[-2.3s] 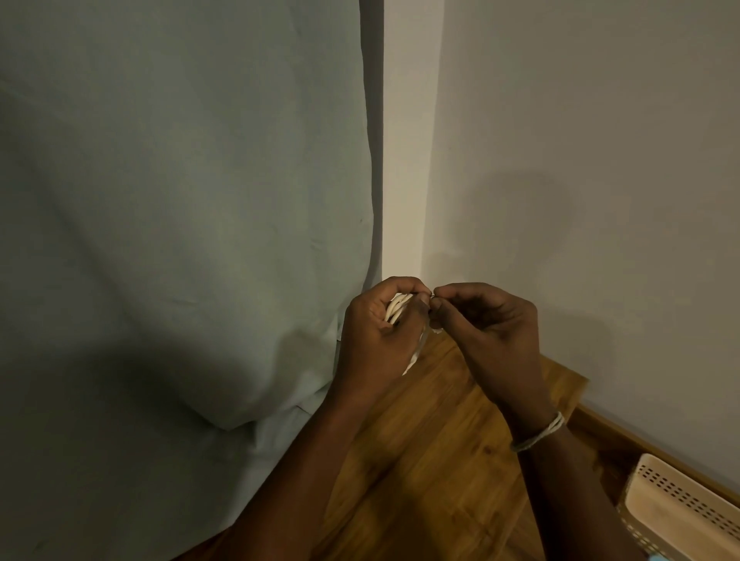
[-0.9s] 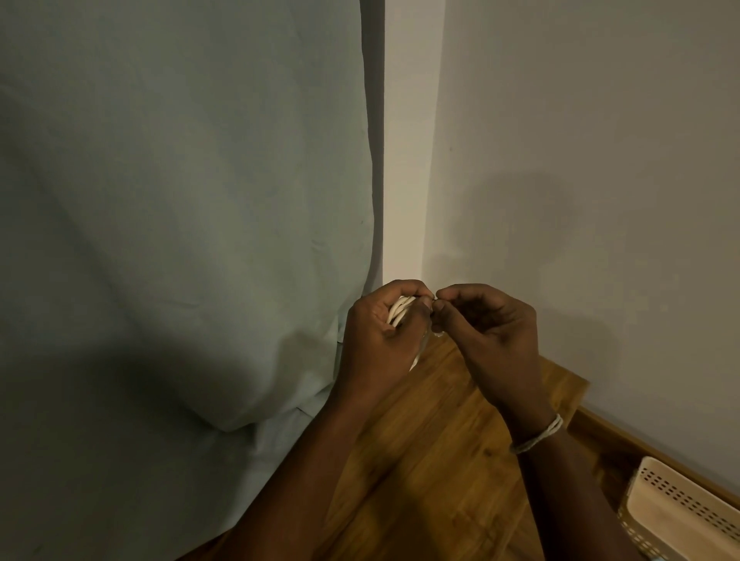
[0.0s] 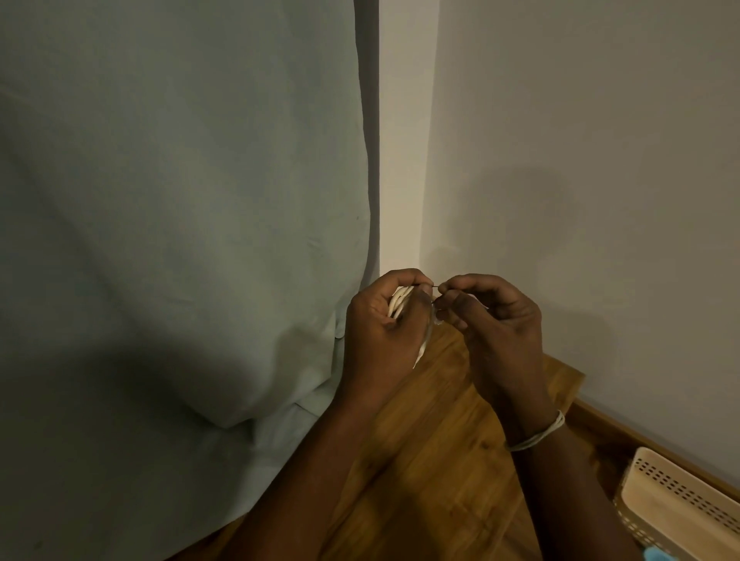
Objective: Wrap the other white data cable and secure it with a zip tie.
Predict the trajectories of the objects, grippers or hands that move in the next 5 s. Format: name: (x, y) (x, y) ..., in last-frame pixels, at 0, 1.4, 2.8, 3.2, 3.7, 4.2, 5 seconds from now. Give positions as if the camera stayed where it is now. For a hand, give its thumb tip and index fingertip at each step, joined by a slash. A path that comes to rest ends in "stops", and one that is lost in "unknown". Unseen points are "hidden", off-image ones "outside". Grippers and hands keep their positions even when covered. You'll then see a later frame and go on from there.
coiled white data cable: (409, 315) (461, 229) (448, 237) (447, 244) (429, 257) (422, 263) (425, 269)
black zip tie: hidden (523, 193) (512, 196) (515, 207) (486, 215) (474, 228) (475, 232)
left hand: (423, 284)/(428, 279) (514, 196)/(513, 180) (504, 191)/(499, 180) (503, 205)/(496, 196) (476, 221)/(472, 214) (467, 227)/(459, 218) (472, 233)/(458, 221)
right hand: (452, 293)/(449, 281) (533, 204)/(555, 161) (509, 213)/(529, 169) (517, 220)/(532, 183) (499, 226)/(500, 190) (491, 233)/(489, 198) (486, 241)/(494, 213)

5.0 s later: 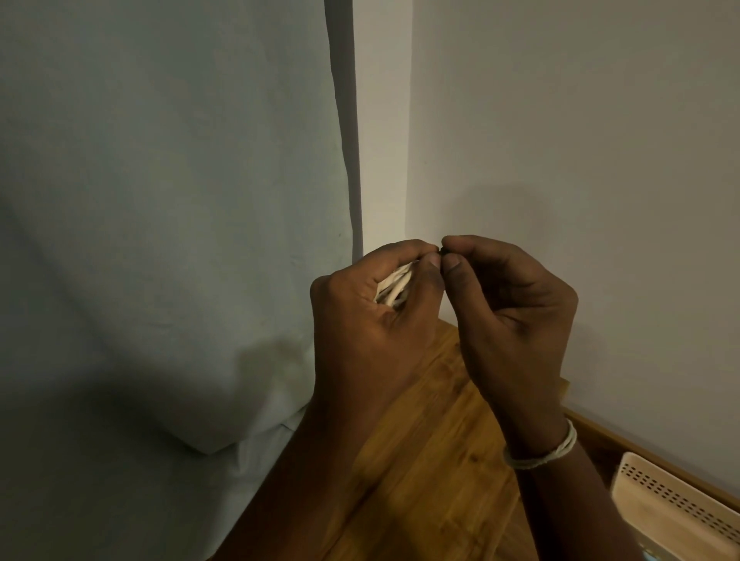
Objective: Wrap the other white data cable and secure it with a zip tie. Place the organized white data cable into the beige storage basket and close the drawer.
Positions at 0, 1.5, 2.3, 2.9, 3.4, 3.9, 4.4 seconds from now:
coiled white data cable: (395, 288) (400, 340) (413, 371) (397, 379) (402, 390) (448, 425) (678, 490)
black zip tie: (442, 251) hidden (447, 321) (434, 325) (422, 329) (444, 362) (660, 434)
left hand: (438, 253)/(426, 241) (424, 295)/(433, 294) (436, 334)/(437, 333) (412, 323)/(415, 330) (420, 333)/(418, 348) (443, 372)/(450, 383) (643, 442)/(655, 444)
right hand: (453, 259)/(459, 233) (439, 294)/(433, 301) (455, 302)/(450, 307) (419, 317)/(411, 312) (430, 317)/(421, 312) (458, 398)/(450, 377) (684, 491)/(684, 498)

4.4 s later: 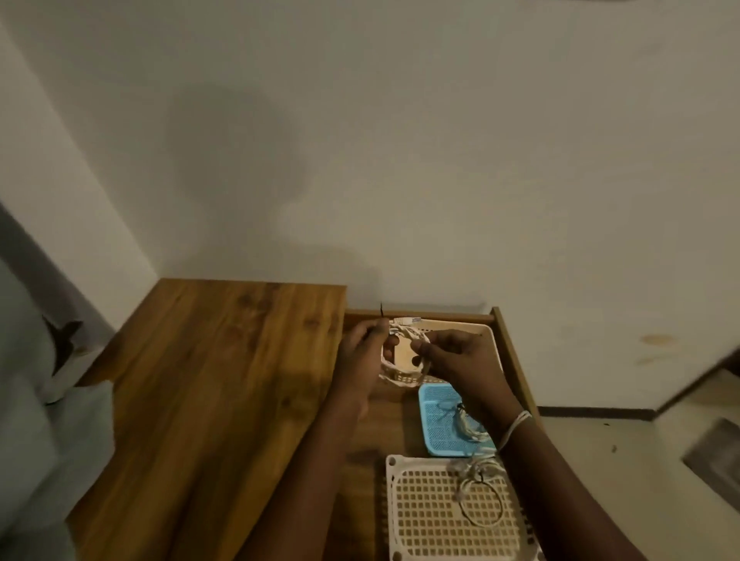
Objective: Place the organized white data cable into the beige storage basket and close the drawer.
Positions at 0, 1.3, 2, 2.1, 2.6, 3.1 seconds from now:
coiled white data cable: (404, 353) (465, 337) (462, 343) stops
black zip tie: (383, 315) (451, 335) (446, 339) (446, 339) (446, 339) hidden
wooden drawer: (428, 440) (428, 440) (428, 440) (428, 440) (395, 436) (355, 431)
left hand: (382, 322)/(391, 318) (447, 354)/(448, 358) (499, 404)/(498, 402) (491, 412)/(489, 411) (381, 388)/(348, 379) (372, 422)/(293, 402)
right hand: (414, 344)/(416, 348) (470, 334)/(474, 330) (523, 380)/(515, 396) (516, 385)/(509, 397) (433, 384)/(426, 382) (370, 391)/(359, 383)

